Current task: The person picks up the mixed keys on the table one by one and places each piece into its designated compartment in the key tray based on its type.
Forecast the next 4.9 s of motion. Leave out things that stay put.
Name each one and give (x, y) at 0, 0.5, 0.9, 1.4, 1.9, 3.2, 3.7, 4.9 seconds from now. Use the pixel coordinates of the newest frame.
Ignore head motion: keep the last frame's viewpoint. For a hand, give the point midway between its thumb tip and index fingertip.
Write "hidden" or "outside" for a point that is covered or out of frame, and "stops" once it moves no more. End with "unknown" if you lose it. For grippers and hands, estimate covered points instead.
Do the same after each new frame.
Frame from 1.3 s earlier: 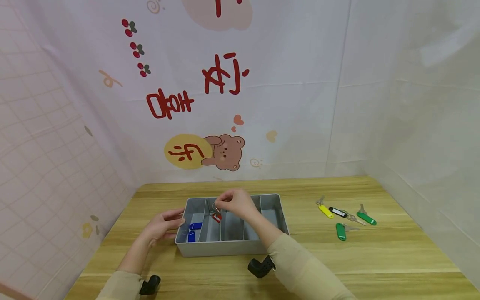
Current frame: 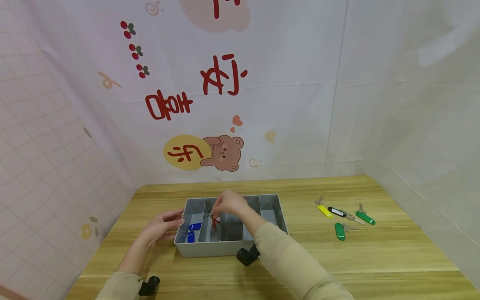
key with red tag: (214, 223) (212, 238) stops
right hand: (212, 215) (210, 209) (213, 210) (216, 210) (229, 208) (274, 207) (298, 204) (331, 212)

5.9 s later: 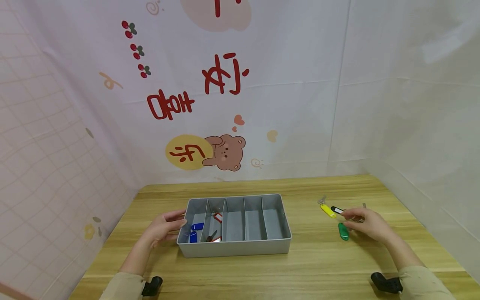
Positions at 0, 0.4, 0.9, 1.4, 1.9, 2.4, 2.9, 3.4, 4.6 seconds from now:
key with green tag: (343, 231) (344, 231) (344, 231) (343, 231) (340, 228) (339, 224) (338, 222) (335, 216) (310, 205)
right hand: (345, 221) (346, 224) (345, 225) (345, 225) (345, 221) (345, 216) (344, 213) (339, 209) (314, 198)

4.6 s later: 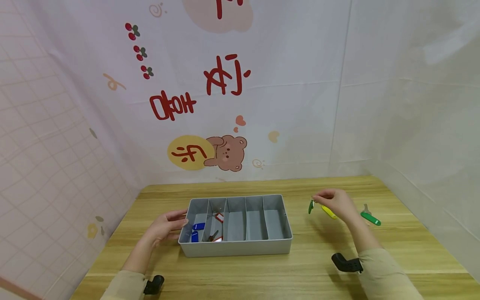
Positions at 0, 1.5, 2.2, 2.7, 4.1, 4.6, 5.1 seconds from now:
key with green tag: (311, 205) (270, 197) (251, 197) (243, 199) (237, 210) (240, 219) (240, 219)
right hand: (315, 199) (271, 190) (251, 191) (242, 191) (238, 203) (238, 203) (237, 197)

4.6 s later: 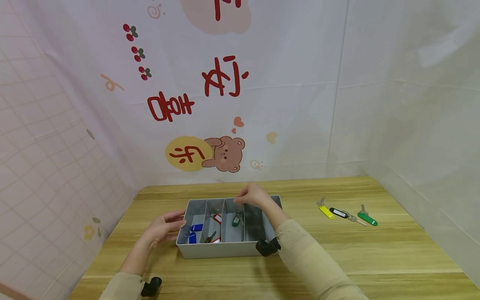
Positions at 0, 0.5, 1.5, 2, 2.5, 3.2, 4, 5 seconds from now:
right hand: (236, 204) (235, 198) (244, 194) (249, 195) (260, 193) (281, 194) (305, 198) (337, 199)

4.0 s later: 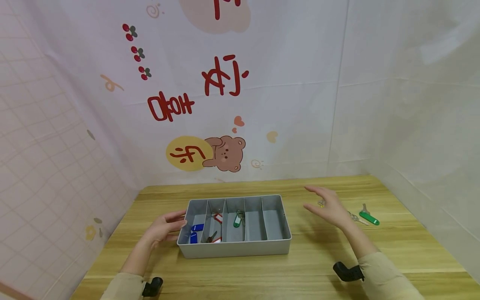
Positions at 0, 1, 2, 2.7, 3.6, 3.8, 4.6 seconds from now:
right hand: (306, 197) (338, 199) (360, 204) (365, 211) stops

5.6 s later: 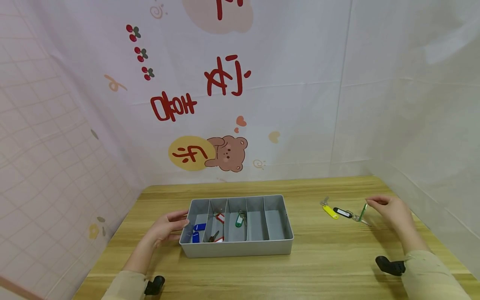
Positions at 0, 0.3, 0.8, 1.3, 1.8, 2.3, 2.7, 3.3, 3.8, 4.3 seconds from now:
key with green tag: (363, 211) (359, 207) (350, 203) (339, 200) (324, 198) (307, 195) (293, 196) (270, 199) (256, 204) (246, 210)
right hand: (369, 201) (366, 198) (355, 196) (344, 192) (328, 189) (311, 187) (295, 188) (270, 193) (256, 196) (245, 202)

